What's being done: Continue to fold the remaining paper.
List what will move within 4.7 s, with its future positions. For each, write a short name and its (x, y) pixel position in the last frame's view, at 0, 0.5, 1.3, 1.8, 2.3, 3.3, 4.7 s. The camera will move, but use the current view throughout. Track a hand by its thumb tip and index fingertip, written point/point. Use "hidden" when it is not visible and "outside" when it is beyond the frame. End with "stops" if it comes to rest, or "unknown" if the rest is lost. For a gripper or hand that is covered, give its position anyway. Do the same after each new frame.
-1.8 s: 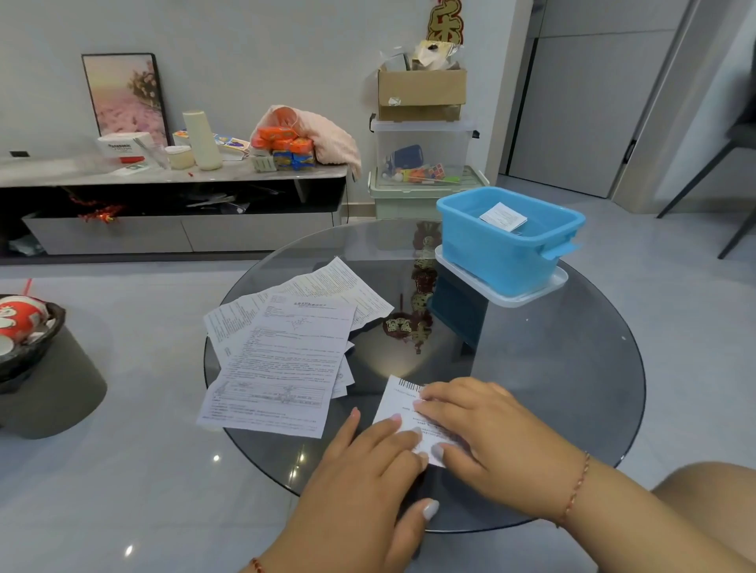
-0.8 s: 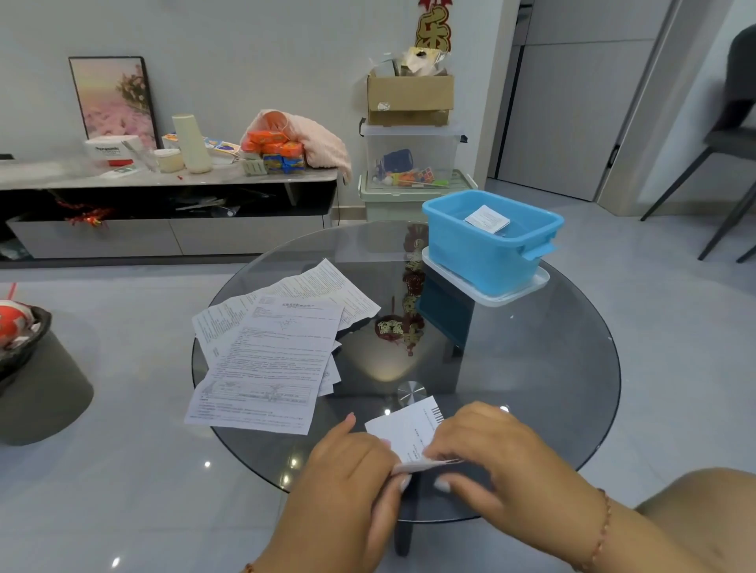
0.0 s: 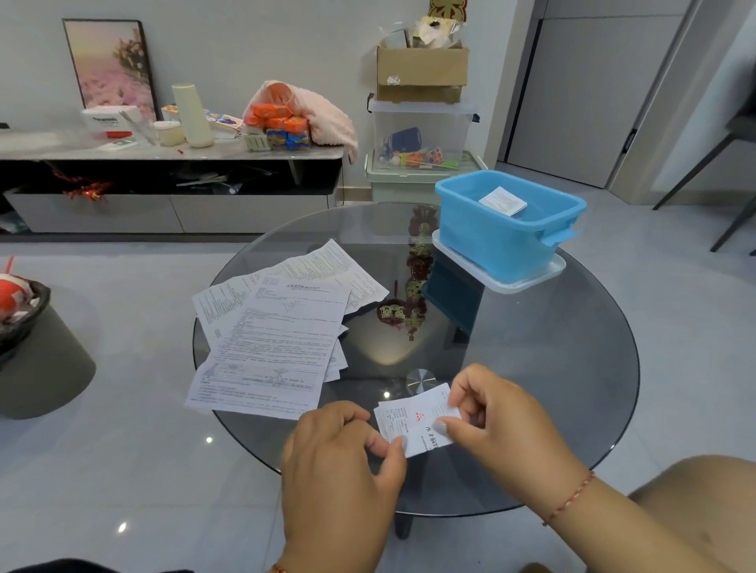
small white leaflet with red logo and barcode: (417, 422) (418, 424) (437, 446) (421, 420) (455, 382) (514, 344) (514, 344)
pale lavender printed sheet: (273, 346) (273, 346) (273, 346) (278, 340) (284, 351) (407, 387) (426, 394)
left hand: (403, 454)/(382, 472) (395, 454)/(396, 447) (397, 454)/(411, 442) (313, 398)/(290, 371) (337, 417)/(313, 411) (405, 437)/(419, 437) (394, 433)/(398, 414)
right hand: (432, 419)/(452, 410) (399, 443)/(435, 404) (475, 414)/(457, 389) (432, 453)/(414, 436) (439, 396)/(444, 350) (436, 418)/(422, 374) (467, 393)/(460, 367)

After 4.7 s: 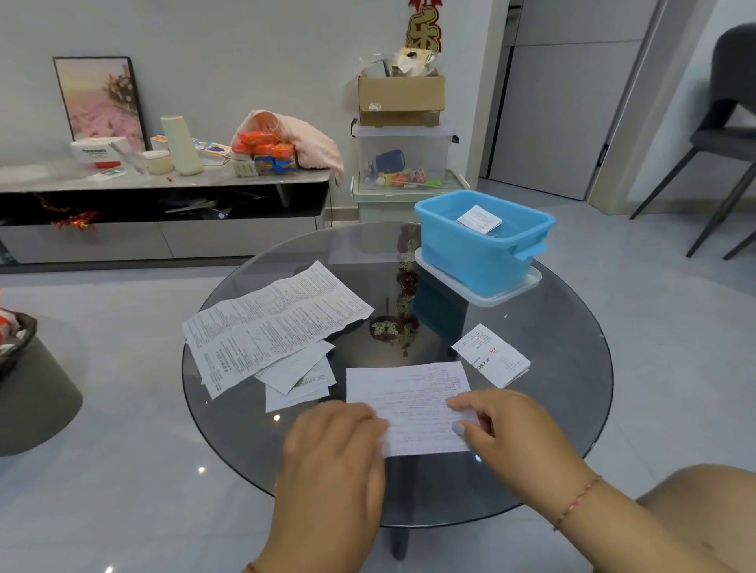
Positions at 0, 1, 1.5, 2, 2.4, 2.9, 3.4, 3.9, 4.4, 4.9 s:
pale lavender printed sheet: (410, 408) (412, 400) (400, 398) (396, 437) (411, 454) (406, 425) (402, 428) (397, 429) (405, 429) (417, 491)
left hand: (379, 447)/(383, 428) (397, 483)/(367, 456) (371, 473)/(341, 440) (408, 541)/(405, 475) (373, 513)/(386, 481) (373, 466)/(356, 485) (372, 457)/(353, 479) (359, 474)/(387, 464) (394, 525)/(386, 480) (412, 559)/(397, 488)
right hand: (449, 405)/(442, 380) (470, 452)/(496, 476) (408, 395)/(406, 345) (414, 465)/(417, 421) (445, 482)/(417, 456) (424, 431)/(441, 441) (423, 421)/(459, 435) (388, 448)/(422, 408) (445, 438)/(461, 406) (423, 571)/(385, 442)

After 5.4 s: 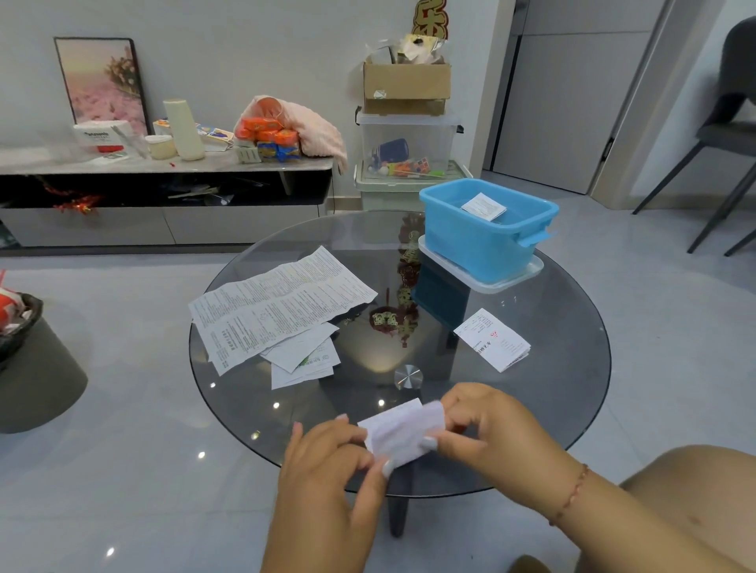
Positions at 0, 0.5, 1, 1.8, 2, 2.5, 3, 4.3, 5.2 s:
pale lavender printed sheet: (402, 432) (398, 430) (396, 443) (425, 420) (440, 377) (489, 337) (487, 335) (510, 320) (510, 320)
long white leaflet with dense text columns: (280, 306) (280, 306) (280, 306) (280, 306) (280, 306) (280, 306) (280, 306) (281, 291) (407, 365)
left hand: (384, 465)/(370, 473) (387, 466)/(368, 471) (387, 485)/(395, 454) (395, 392)/(396, 409) (415, 353)/(419, 367) (453, 327)/(465, 325) (413, 342)/(423, 340) (235, 354)/(246, 342) (354, 433)/(345, 368)
right hand: (416, 438)/(443, 451) (411, 427)/(443, 436) (397, 477)/(392, 423) (439, 387)/(443, 405) (463, 362)/(465, 374) (503, 331)/(507, 322) (510, 326)/(511, 325) (443, 353)/(445, 338) (447, 391)/(444, 350)

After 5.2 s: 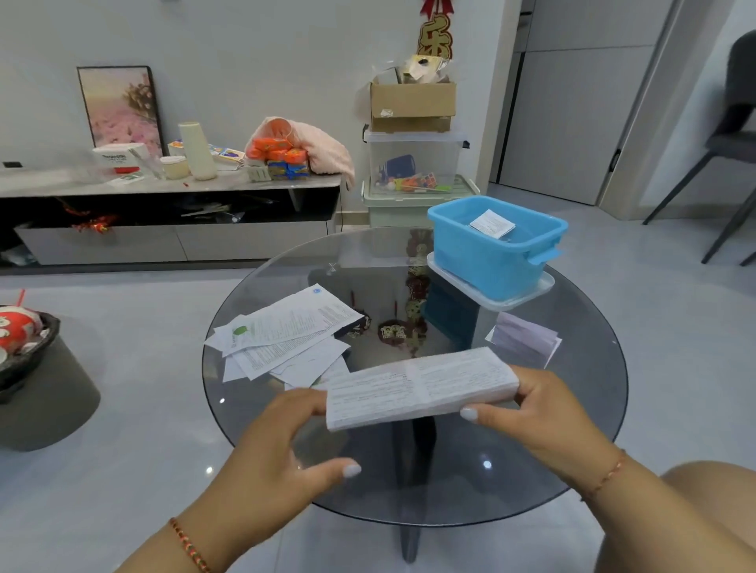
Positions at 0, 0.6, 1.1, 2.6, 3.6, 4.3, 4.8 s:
long white leaflet with dense text columns: (419, 389) (430, 436) (417, 430) (420, 433) (422, 438) (423, 470) (415, 445)
left hand: (367, 459)/(358, 392) (364, 460)/(344, 492) (443, 540)/(436, 454) (403, 517)/(389, 494) (410, 536)/(399, 471) (388, 514)/(386, 497) (384, 489)/(370, 481)
right hand: (460, 414)/(456, 373) (474, 418)/(521, 445) (457, 413)/(511, 439) (453, 464)/(463, 450) (438, 440)/(426, 383) (481, 567)/(426, 456) (459, 479)/(443, 451)

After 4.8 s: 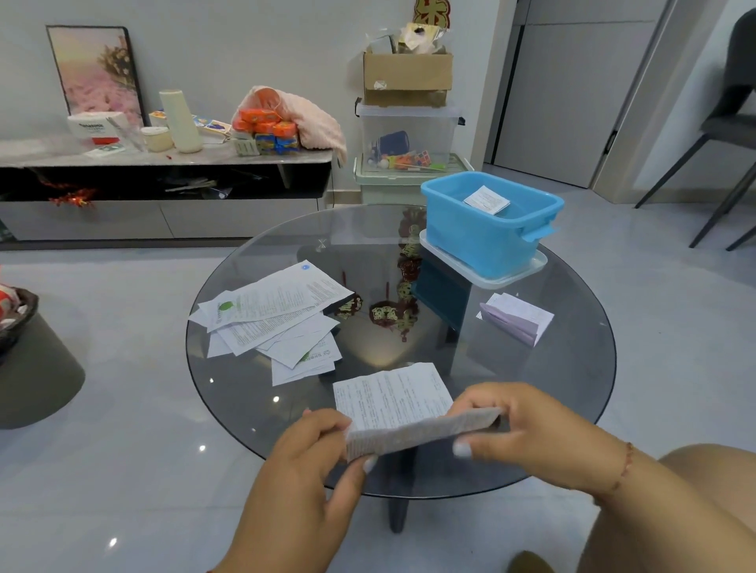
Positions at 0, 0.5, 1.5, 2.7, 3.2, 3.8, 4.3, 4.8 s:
long white leaflet with dense text columns: (404, 419) (395, 406) (383, 408) (418, 464) (404, 425) (401, 428) (396, 423) (402, 426)
left hand: (372, 463)/(358, 456) (368, 450)/(346, 476) (361, 459)/(364, 447) (388, 516)/(392, 477) (390, 461)/(374, 488) (387, 469)/(364, 468) (361, 480)/(385, 469) (362, 508)/(382, 469)
right hand: (447, 452)/(431, 426) (419, 402)/(447, 377) (408, 479)/(385, 466) (442, 536)/(416, 454) (413, 423)/(446, 432) (409, 413)/(447, 424) (407, 441)/(422, 440) (450, 448)/(467, 452)

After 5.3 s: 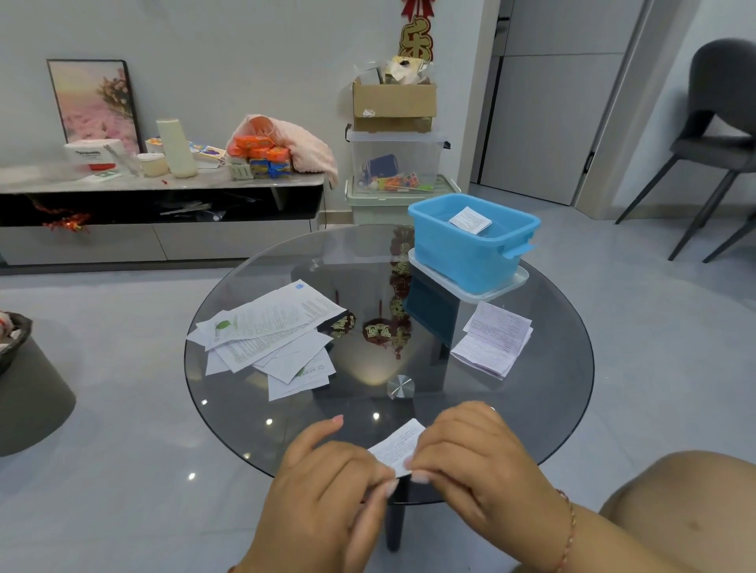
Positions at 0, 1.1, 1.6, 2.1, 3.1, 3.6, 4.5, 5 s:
small white leaflet with red logo and barcode: hidden (491, 314) (491, 314) (491, 314) (489, 320) (390, 360) (405, 393) (442, 306)
pale lavender printed sheet: (493, 339) (472, 349) (479, 362) (421, 377) (404, 377) (399, 393) (400, 371) hidden
long white leaflet with dense text columns: (398, 449) (404, 394) (396, 392) (415, 415) (403, 411) (399, 412) hidden hidden
left hand: (377, 466)/(381, 472) (370, 363)/(381, 375) (363, 359)/(373, 372) (384, 356)/(400, 371) (371, 355)/(386, 354) (364, 366)/(382, 361) (394, 371)/(397, 375) (406, 313)/(410, 326)
right hand: (414, 455)/(410, 456) (450, 358)/(465, 351) (456, 365)/(487, 349) (404, 367)/(412, 363) (489, 330)/(506, 326) (426, 356)/(411, 355) (410, 373)/(414, 381) (447, 299)/(451, 306)

